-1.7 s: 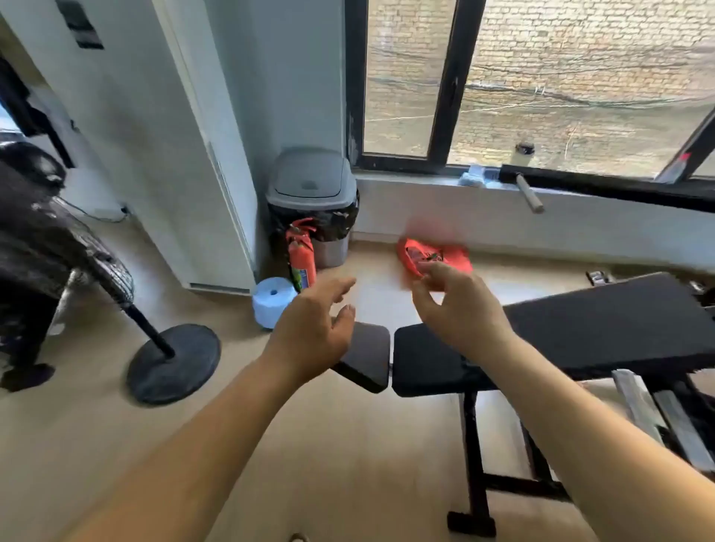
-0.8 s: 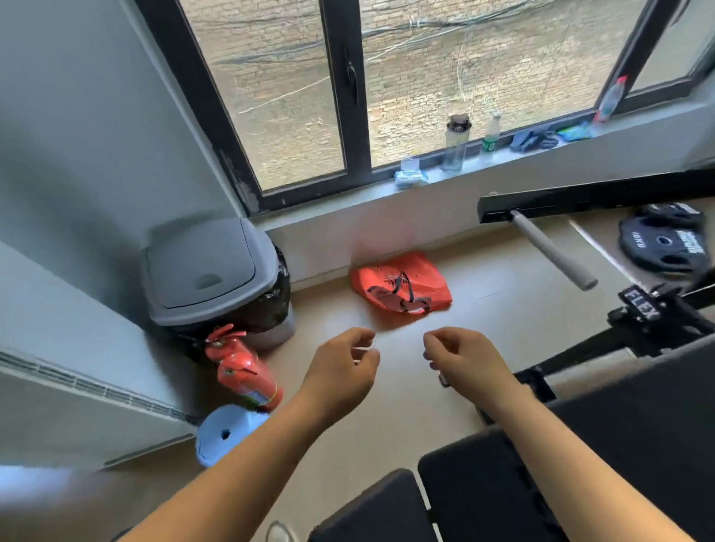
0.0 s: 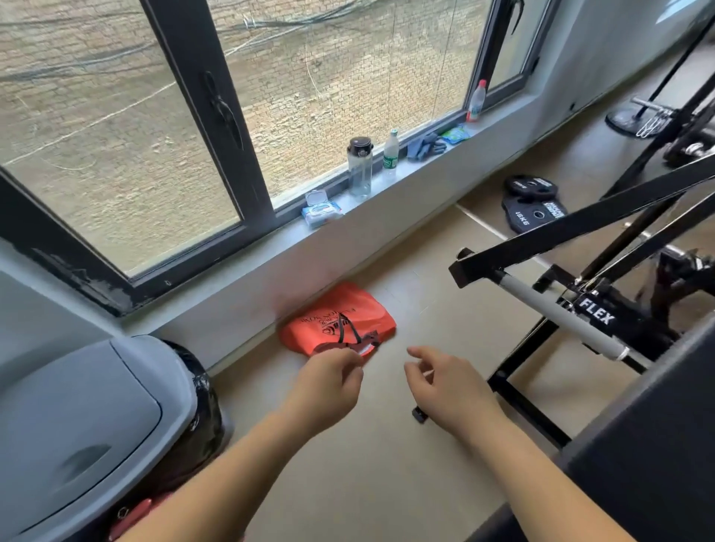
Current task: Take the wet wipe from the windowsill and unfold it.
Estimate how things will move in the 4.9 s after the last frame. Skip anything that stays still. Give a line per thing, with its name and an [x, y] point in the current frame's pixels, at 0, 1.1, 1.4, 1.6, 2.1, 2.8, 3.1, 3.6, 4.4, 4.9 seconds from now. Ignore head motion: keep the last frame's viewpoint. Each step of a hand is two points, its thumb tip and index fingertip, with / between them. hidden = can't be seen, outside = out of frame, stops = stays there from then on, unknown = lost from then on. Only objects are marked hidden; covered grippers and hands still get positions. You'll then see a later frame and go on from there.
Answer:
left hand: [357, 372]/[364, 370] [319, 192]/[318, 191] [325, 194]/[328, 191] [324, 204]/[323, 211] [317, 210]/[318, 210] stops
right hand: [409, 363]/[404, 353] [339, 170]/[337, 171] [340, 189]/[338, 188] [337, 200]/[334, 193] [324, 209]/[323, 205] [324, 213]/[325, 208] stops

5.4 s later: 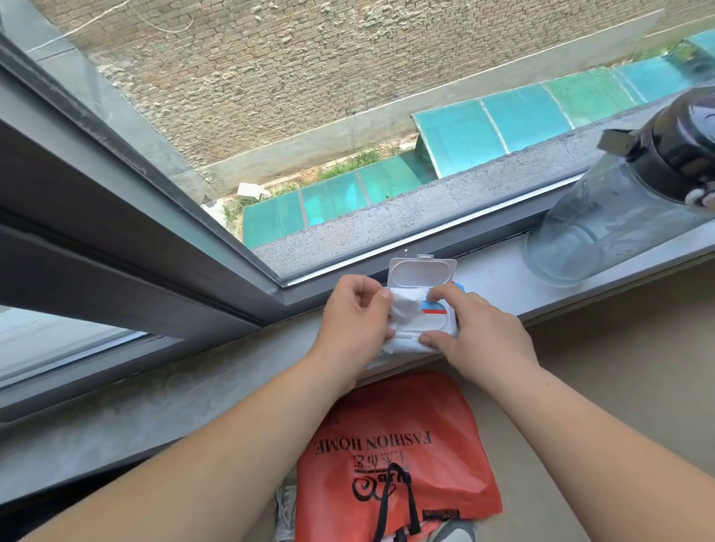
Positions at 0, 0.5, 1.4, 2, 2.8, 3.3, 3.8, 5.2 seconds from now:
white wet wipe: [402, 307] [413, 303] [392, 308] [423, 320] [395, 303] [391, 327] hidden hidden
left hand: [385, 288]/[380, 293] [410, 310]/[408, 313] [375, 280]/[380, 298] [411, 313]/[430, 315] [323, 271]/[340, 267] [348, 279]/[363, 282] unknown
right hand: [421, 332]/[432, 300] [422, 331]/[433, 300] [422, 334]/[430, 301] [419, 300]/[425, 301] [466, 310]/[462, 314] [436, 299]/[402, 316] unknown

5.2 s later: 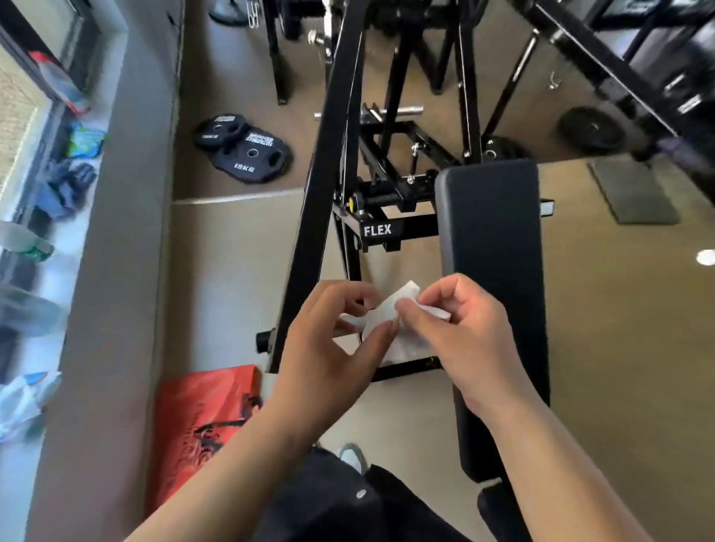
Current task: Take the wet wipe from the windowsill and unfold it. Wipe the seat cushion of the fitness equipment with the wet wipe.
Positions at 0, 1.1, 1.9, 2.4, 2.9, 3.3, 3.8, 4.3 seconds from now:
white wet wipe: [397, 324] [575, 255] [480, 185] [477, 179] [498, 175] [466, 191] [460, 198] [483, 185]
left hand: [392, 322]/[381, 301] [511, 237]/[509, 243] [466, 153]/[456, 157] [494, 191]/[482, 172] [509, 162]/[485, 169] [468, 189]/[452, 168] [460, 206]/[456, 175] [489, 189]/[474, 166]
right hand: [402, 298]/[416, 304] [631, 256]/[633, 281] [504, 184]/[516, 203] [504, 181]/[510, 195] [528, 162]/[531, 160] stops

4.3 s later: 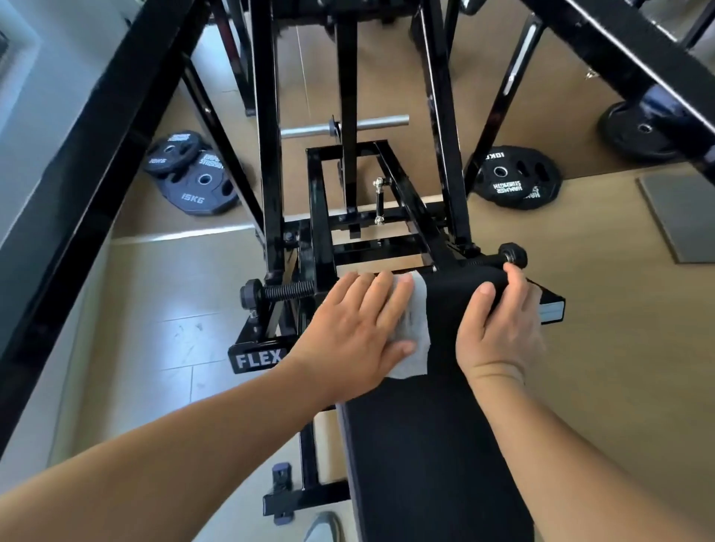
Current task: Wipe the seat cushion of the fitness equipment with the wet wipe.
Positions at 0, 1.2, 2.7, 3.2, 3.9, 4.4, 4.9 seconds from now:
white wet wipe: [402, 324] [403, 304] [442, 332] [470, 315] [407, 328] [388, 387] [372, 355]
left hand: [410, 338]/[393, 280] [435, 288]/[405, 271] [454, 400]/[480, 344] [489, 354]/[517, 319] [424, 371]/[457, 326] [407, 439]/[428, 391] [396, 397]/[415, 348]
right hand: [492, 284]/[510, 269] [494, 286]/[509, 268] [505, 373]/[517, 353] [507, 373]/[517, 353] [506, 372]/[516, 355] [509, 377]/[525, 354] [508, 376]/[526, 353]

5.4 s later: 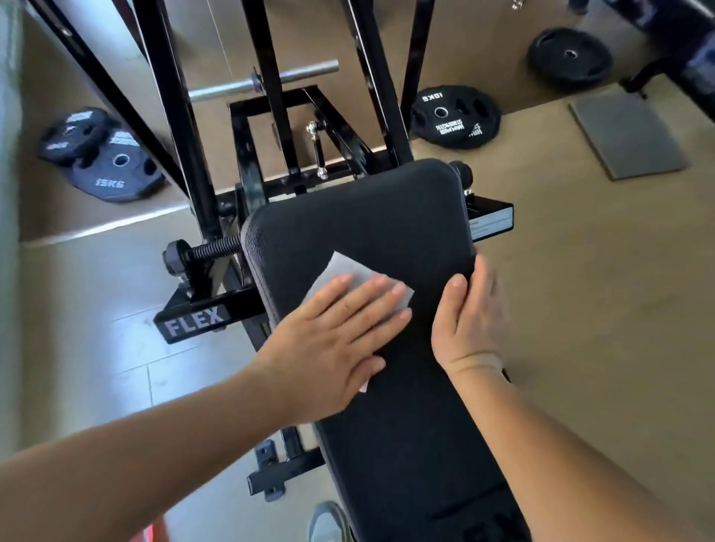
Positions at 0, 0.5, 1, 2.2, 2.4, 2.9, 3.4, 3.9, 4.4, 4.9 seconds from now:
white wet wipe: [352, 304] [330, 291] [338, 285] [355, 400] [331, 344] [335, 373] [358, 385] [408, 352] [501, 413] [428, 469]
left hand: [376, 348]/[395, 293] [356, 330]/[371, 274] [370, 324]/[380, 266] [389, 410]/[332, 371] [369, 342]/[286, 298] [361, 378]/[297, 331] [387, 415]/[383, 356] [429, 378]/[440, 321] [519, 446]/[531, 398] [449, 501]/[446, 455]
right hand: [463, 274]/[475, 253] [460, 277]/[475, 259] [459, 276]/[476, 252] [435, 355]/[463, 304] [435, 355]/[464, 304] [435, 355]/[464, 303] [437, 355]/[461, 304] [449, 352]/[457, 304] [555, 397]/[531, 367] [479, 413]/[479, 368]

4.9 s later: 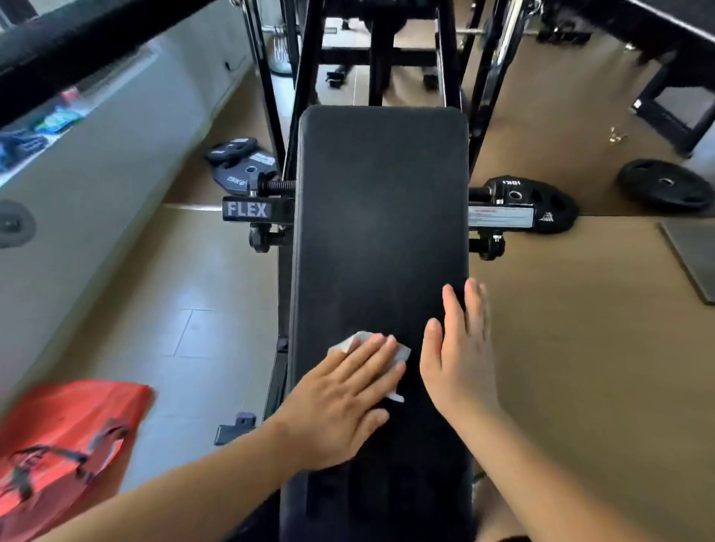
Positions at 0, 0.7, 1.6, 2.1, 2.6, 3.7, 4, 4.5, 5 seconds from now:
white wet wipe: [374, 360] [340, 282] [329, 360] [345, 323] [321, 351] [372, 349] [328, 379] [321, 383] [311, 394]
left hand: [384, 402]/[395, 352] [366, 303]/[356, 249] [338, 370]/[341, 325] [380, 329]/[352, 277] [341, 373]/[339, 314] [387, 369]/[390, 321] [328, 384]/[316, 340] [343, 408]/[309, 360] [322, 427]/[318, 433]
right hand: [438, 321]/[451, 289] [427, 331]/[448, 297] [364, 391]/[369, 398] [416, 382]/[427, 357] [399, 388]/[419, 338] [450, 395]/[452, 359] [439, 404]/[433, 368] [387, 434]/[385, 387] [384, 438]/[385, 387]

